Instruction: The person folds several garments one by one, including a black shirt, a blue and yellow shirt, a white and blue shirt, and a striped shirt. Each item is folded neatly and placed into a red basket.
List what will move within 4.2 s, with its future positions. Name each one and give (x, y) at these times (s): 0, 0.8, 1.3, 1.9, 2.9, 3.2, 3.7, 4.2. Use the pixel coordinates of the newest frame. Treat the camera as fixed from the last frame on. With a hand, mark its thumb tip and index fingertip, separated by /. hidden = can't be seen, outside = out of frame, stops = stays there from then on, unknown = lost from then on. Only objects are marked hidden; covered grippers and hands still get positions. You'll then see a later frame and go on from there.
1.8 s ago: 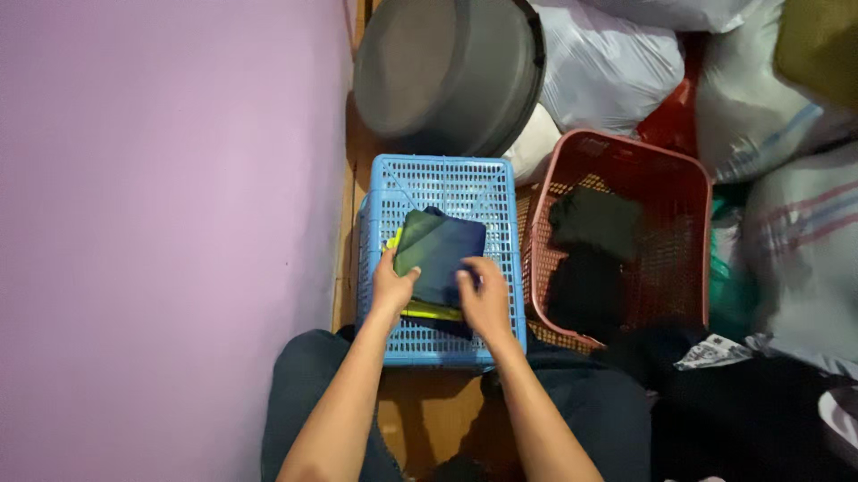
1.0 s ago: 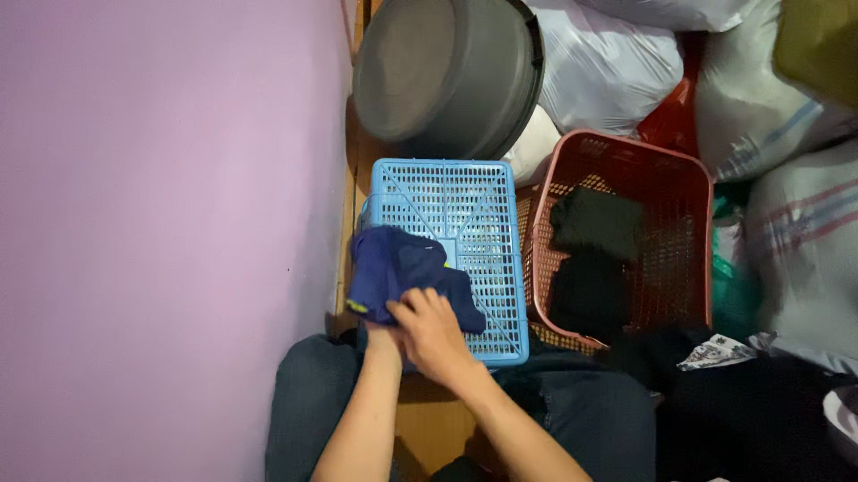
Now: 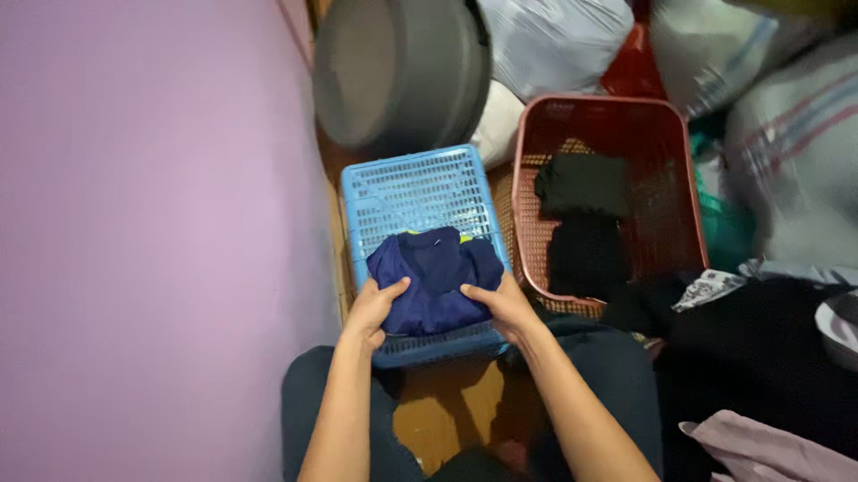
navy and yellow shirt: (433, 281) (579, 219) (598, 178) (601, 177) (621, 191) stops
left hand: (409, 277)/(410, 267) (558, 219)/(548, 207) (584, 184)/(563, 157) (572, 207)/(576, 180) outside outside outside outside
right hand: (466, 287)/(471, 259) (595, 232)/(599, 221) (610, 200)/(637, 176) (588, 222)/(595, 206) outside outside outside outside

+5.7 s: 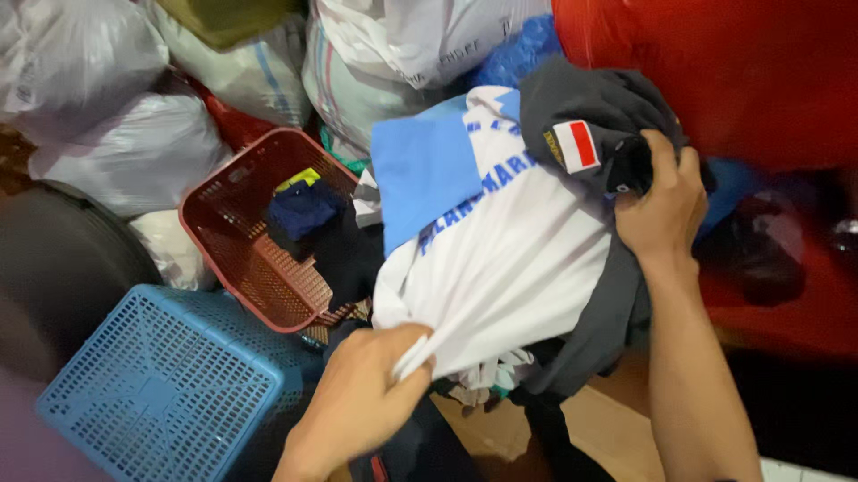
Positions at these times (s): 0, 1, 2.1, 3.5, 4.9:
white and light blue school shirt: (476, 234) (472, 191) (379, 151) (374, 190) (184, 355)
dark grey garment with flag patch: (610, 167) (624, 198) (624, 198) (624, 198) hidden
left hand: (424, 370)/(431, 357) (421, 215)/(422, 192) (120, 90)/(129, 108) (207, 174)/(223, 151) (90, 407)/(33, 405)
right hand: (623, 188)/(642, 131) (442, 276)/(453, 261) (494, 217)/(489, 167) (523, 245)/(524, 175) (116, 378)/(116, 356)

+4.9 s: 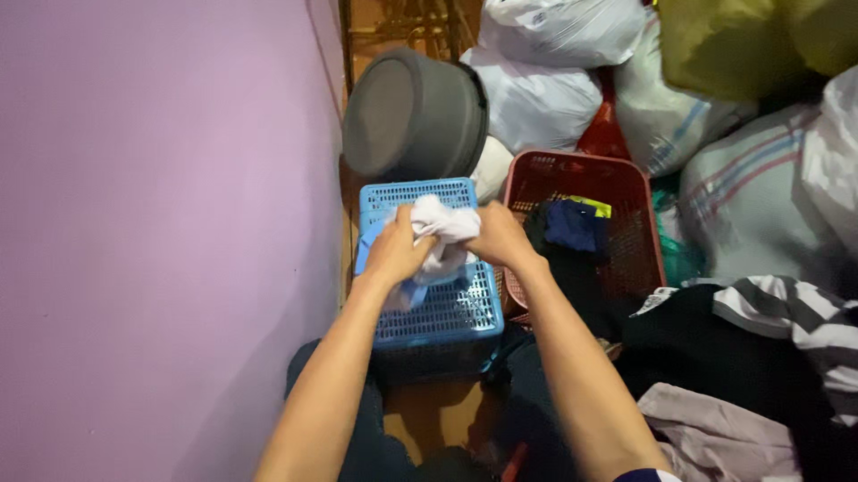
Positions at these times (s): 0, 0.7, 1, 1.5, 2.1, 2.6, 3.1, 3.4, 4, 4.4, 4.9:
white and light blue school shirt: (432, 241) (427, 272) (440, 197) (423, 253) (467, 254) (488, 259) (446, 274) (448, 213) (432, 225) (430, 263) (425, 240)
left hand: (442, 236)/(417, 203) (413, 291)/(404, 268) (378, 187)/(371, 172) (421, 295)/(425, 272) (419, 260)/(414, 241) (411, 297)/(421, 265) (382, 292)/(384, 285) (362, 182)/(360, 177) (391, 286)/(396, 263) (351, 350)/(356, 342) (346, 253)/(346, 229)
right hand: (461, 233)/(469, 220) (481, 217)/(478, 213) (516, 151)/(508, 139) (451, 310)/(444, 256) (515, 265)/(528, 235) (575, 247)/(579, 226) (528, 273)/(530, 268) (524, 179)/(518, 179) (513, 258)/(518, 249) (551, 308)/(556, 300) (516, 254)/(522, 229)

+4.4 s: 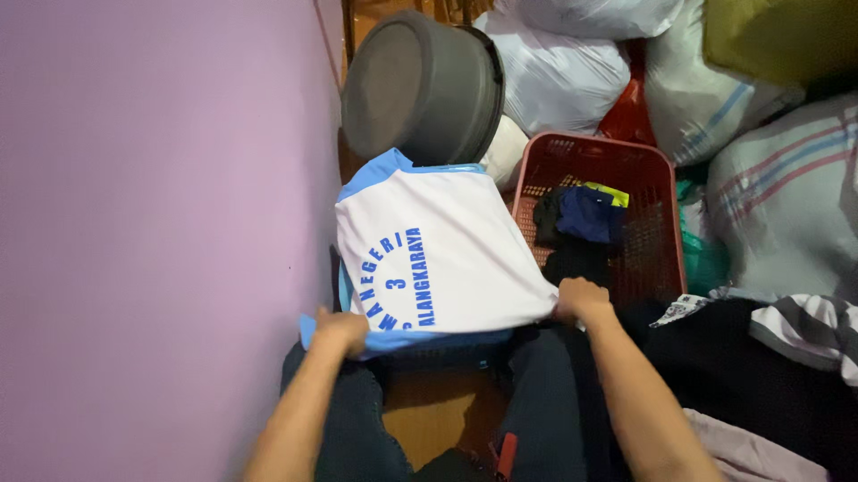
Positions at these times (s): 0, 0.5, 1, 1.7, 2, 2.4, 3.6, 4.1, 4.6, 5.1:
white and light blue school shirt: (436, 257) (431, 234) (428, 235) (435, 253) (432, 256) (431, 258) (426, 253) (429, 259) (424, 256) (416, 259)
left hand: (350, 349)/(355, 339) (345, 247)/(345, 221) (383, 299)/(389, 290) (405, 319)/(405, 305) (406, 314)/(407, 296) (398, 291)/(404, 287) (340, 262)/(386, 262) (371, 275)/(356, 269) (337, 202)/(333, 215) (360, 214)/(362, 199)
right hand: (563, 309)/(568, 299) (529, 251)/(536, 224) (520, 279)/(525, 287) (388, 270)/(400, 254) (390, 247)/(406, 254) (395, 258)/(405, 273) (411, 289)/(401, 291) (431, 295)/(438, 297) (401, 200)/(414, 182) (399, 191)/(396, 183)

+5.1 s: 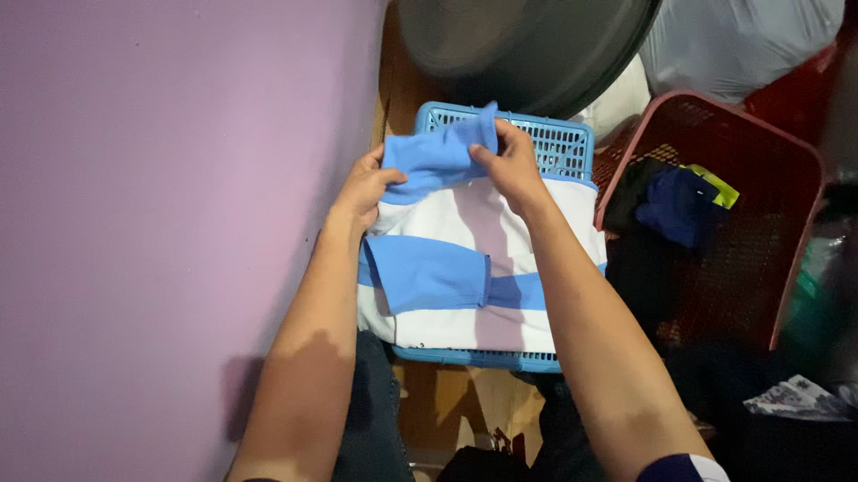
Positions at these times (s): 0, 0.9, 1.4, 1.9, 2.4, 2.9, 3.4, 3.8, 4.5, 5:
white and light blue school shirt: (472, 248) (492, 263) (492, 256) (503, 250) (502, 257) (497, 259) (492, 256) (490, 255) (558, 265) (513, 258)
left hand: (410, 171)/(414, 146) (421, 296)/(427, 271) (410, 260)/(398, 219) (407, 222)/(421, 200) (388, 232)/(393, 209) (390, 275)/(396, 259) (486, 277)/(479, 233) (542, 275)/(527, 225) (666, 272)/(648, 242) (461, 252)/(505, 234)
right hand: (471, 151)/(468, 137) (488, 310)/(486, 304) (545, 236)/(544, 214) (585, 201)/(588, 188) (617, 248)/(617, 235) (627, 275)/(627, 271) (595, 291)/(557, 300) (624, 288)/(602, 270) (764, 303)/(727, 252) (490, 308)/(492, 266)

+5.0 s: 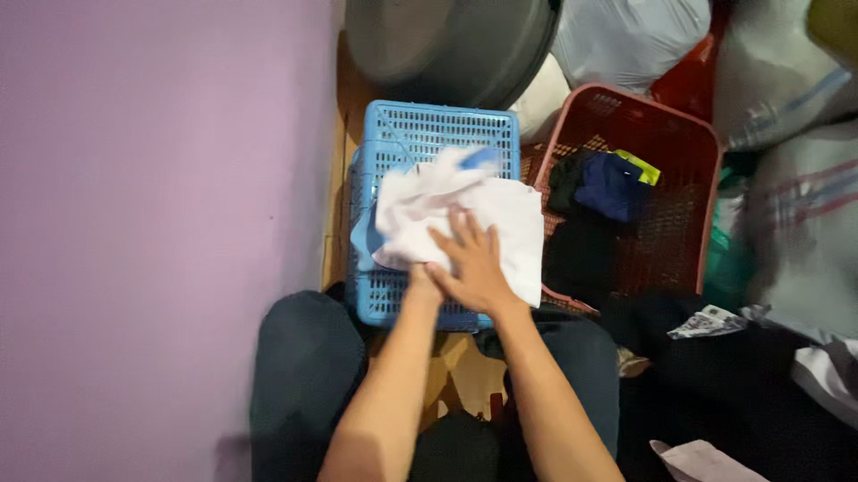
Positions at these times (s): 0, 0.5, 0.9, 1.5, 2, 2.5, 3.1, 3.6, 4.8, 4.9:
white and light blue school shirt: (459, 225) (447, 228) (453, 234) (450, 236) (454, 233) (451, 226) (422, 265) (443, 205) (433, 226) (435, 226)
left hand: (413, 224)/(451, 207) (404, 245)/(379, 235) (399, 260)/(386, 242) (380, 254)/(367, 242) (431, 220)/(409, 184) (419, 228)/(421, 222) (380, 251)/(416, 238) (427, 207)/(413, 174) (440, 236)/(440, 208) (439, 230)/(438, 201)
right hand: (441, 271)/(441, 233) (461, 217)/(461, 197) (447, 154)/(450, 157) (421, 164)/(422, 154) (514, 236)/(536, 225) (509, 236)/(515, 209) (513, 238)/(476, 234) (491, 191)/(501, 166) (444, 238)/(457, 206) (443, 236)/(458, 205)

